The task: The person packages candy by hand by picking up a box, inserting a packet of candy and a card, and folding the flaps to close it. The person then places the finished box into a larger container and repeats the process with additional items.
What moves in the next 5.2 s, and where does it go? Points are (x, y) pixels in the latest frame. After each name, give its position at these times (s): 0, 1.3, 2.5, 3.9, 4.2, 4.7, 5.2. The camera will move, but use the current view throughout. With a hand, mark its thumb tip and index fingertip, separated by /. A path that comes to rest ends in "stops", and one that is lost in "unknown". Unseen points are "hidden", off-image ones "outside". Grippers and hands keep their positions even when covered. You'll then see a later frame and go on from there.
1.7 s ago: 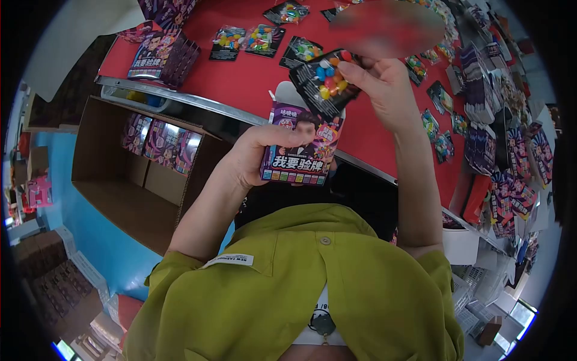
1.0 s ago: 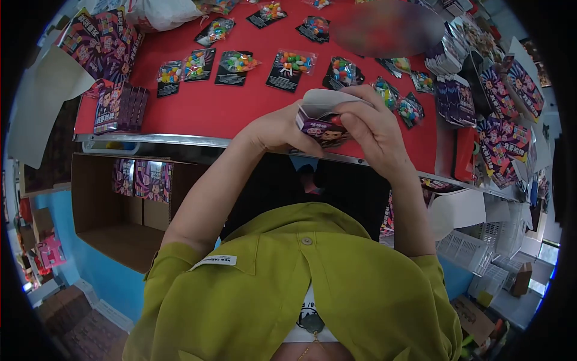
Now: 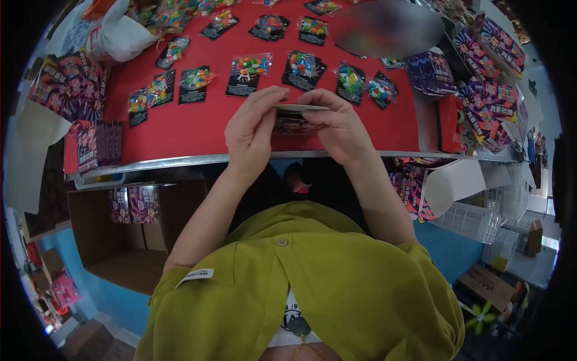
purple printed candy box: (296, 120) (175, 97) (139, 151) (128, 132) (131, 140) stops
purple printed candy box: hidden hidden hidden (432, 66) (334, 67) (272, 121) (282, 127)
small candy packet on black card: (138, 106) (138, 106) (134, 105) (139, 83) stops
left hand: (272, 110)/(283, 94) (185, 122)/(159, 86) (145, 163)/(118, 137) (150, 106)/(138, 90) (330, 83)/(328, 59) (274, 119)/(298, 96) (274, 121)/(297, 94)
right hand: (309, 115)/(303, 99) (250, 127)/(238, 106) (142, 131)/(135, 125) (438, 67)/(438, 67) (348, 105)/(353, 86) (465, 145)/(469, 142) (471, 143)/(473, 142)

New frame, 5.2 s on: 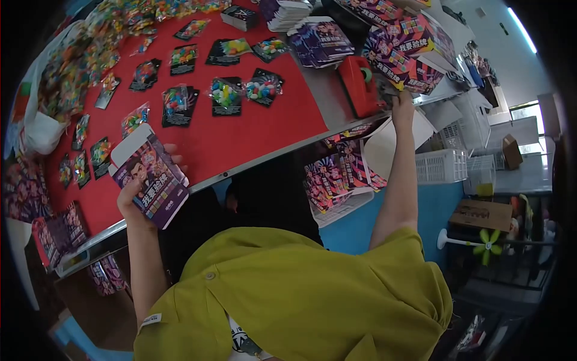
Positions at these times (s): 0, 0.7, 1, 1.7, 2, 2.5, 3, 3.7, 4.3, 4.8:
purple printed candy box: (151, 179) (157, 181) (177, 180) (168, 184) (188, 198) (186, 175) (191, 187) (174, 176) (170, 175) (160, 168)
left hand: (136, 180)/(160, 139) (140, 182)/(158, 143) (167, 192)/(187, 135) (165, 197)/(186, 141) (196, 216)/(201, 170) (183, 174)/(177, 149) (158, 166)/(135, 153) (157, 179)/(136, 168) (154, 161)/(147, 147) (129, 160)/(130, 142)
right hand: (393, 95)/(396, 92) (366, 105)/(391, 99) (374, 121)/(328, 91) (304, 140)/(268, 124) (193, 187)/(176, 161) (179, 160)/(174, 132) (197, 170)/(198, 163) (200, 172)/(197, 148) (187, 144)/(179, 124) (181, 140)/(172, 118)

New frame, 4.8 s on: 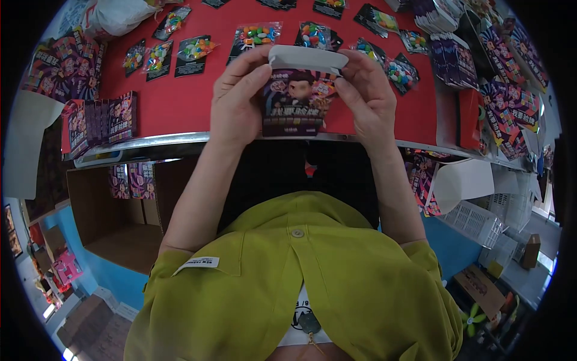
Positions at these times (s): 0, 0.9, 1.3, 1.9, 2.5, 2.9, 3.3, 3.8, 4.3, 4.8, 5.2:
purple printed candy box: (298, 97) (286, 92) (304, 91) (290, 90) (284, 91) (285, 92) (259, 106) (284, 80) (272, 86) (289, 108) (299, 106)
candy packet with black cards: (316, 37) (316, 37) (316, 37) (316, 37) (316, 37) (316, 37) (316, 37) (316, 42) (316, 45) (312, 50) (294, 75)
left hand: (260, 69)/(272, 49) (262, 65)/(263, 54) (268, 79)/(274, 67) (273, 70)/(269, 65) (281, 71)/(271, 69) (276, 82)/(270, 77) (243, 88)/(280, 81) (293, 77)/(302, 68) (282, 89)/(291, 73) (295, 118)/(304, 95) (297, 135)/(316, 81)
right hand: (338, 82)/(341, 54) (318, 78)/(317, 59) (315, 86)/(321, 65) (315, 75)/(314, 63) (313, 77)/(313, 65) (318, 87)/(319, 72) (314, 125)/(310, 105) (319, 39)/(331, 28) (319, 42)/(325, 26) (326, 42)/(320, 21) (307, 78)/(294, 51)

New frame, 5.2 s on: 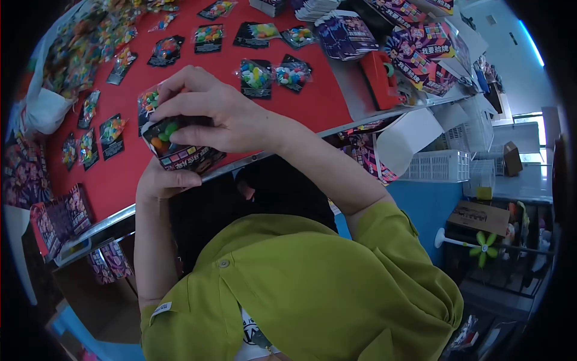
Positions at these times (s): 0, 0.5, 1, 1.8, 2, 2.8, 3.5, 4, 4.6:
purple printed candy box: (188, 155) (188, 153) (196, 153) (198, 165) (199, 166) (202, 154) (202, 153) (192, 158) (82, 193)
candy packet with black cards: (169, 135) (186, 147) (198, 153) hidden hidden hidden hidden hidden hidden
left hand: (198, 179)/(202, 124) (164, 156)/(168, 129) (171, 157)/(179, 139) (195, 182)/(192, 160) (194, 177)/(189, 160) (178, 170)/(179, 150) (181, 166)/(178, 150) (178, 177)/(173, 165) (92, 191)/(70, 181)
right hand: (179, 133)/(160, 118) (205, 153)/(186, 135) (228, 135)/(204, 110) (222, 168)/(210, 155) (213, 174)/(203, 158) (304, 108)/(312, 87) (315, 122)/(317, 108) (208, 148)/(197, 145) (164, 158)/(158, 145)

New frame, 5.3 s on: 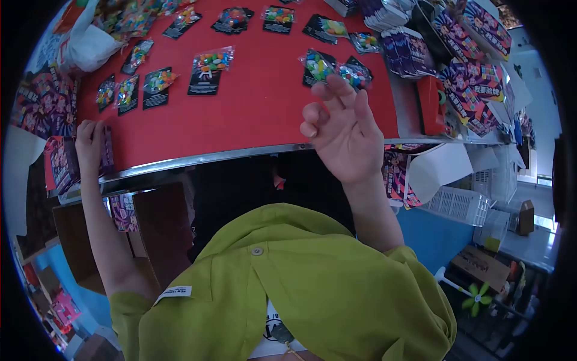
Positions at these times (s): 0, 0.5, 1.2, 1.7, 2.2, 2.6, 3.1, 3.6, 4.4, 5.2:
purple printed candy box: (105, 149) (102, 149) (100, 152) (100, 152) (106, 147) (103, 152) (104, 162) (93, 154) (97, 152) (97, 152)
left hand: (99, 124)/(96, 125) (95, 122)/(93, 125) (95, 114)/(93, 122) (89, 111)/(87, 115) (112, 155)/(83, 143) (111, 169)/(86, 177) (109, 161)/(93, 164) (126, 159)/(106, 159) (256, 122)/(263, 100) (241, 125)/(245, 108)
right hand: (368, 92)/(330, 73) (374, 102)/(339, 80) (378, 111)/(376, 99) (425, 111)/(424, 109) (343, 77)/(341, 70) (121, 132)/(114, 118) (93, 141)/(83, 136) (278, 47)/(278, 31) (397, 50)/(413, 53) (409, 42)/(418, 56)

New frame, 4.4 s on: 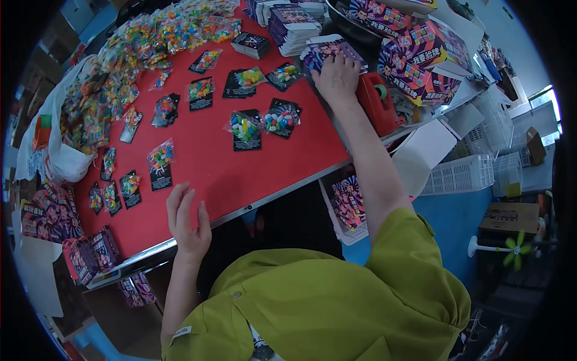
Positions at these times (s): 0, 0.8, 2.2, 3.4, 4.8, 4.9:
purple printed candy box: (332, 53) (338, 60) (205, 231) (224, 224) (213, 213) (214, 215)
left hand: (199, 205)/(193, 190) (193, 207)/(189, 196) (202, 231)/(210, 199) (198, 197)/(199, 200) (212, 236)/(198, 202) (218, 238)/(203, 201)
right hand: (315, 68)/(333, 60) (330, 49)/(348, 57) (193, 208)/(182, 192) (230, 197)/(227, 193) (227, 211)/(214, 202) (226, 214)/(210, 205)

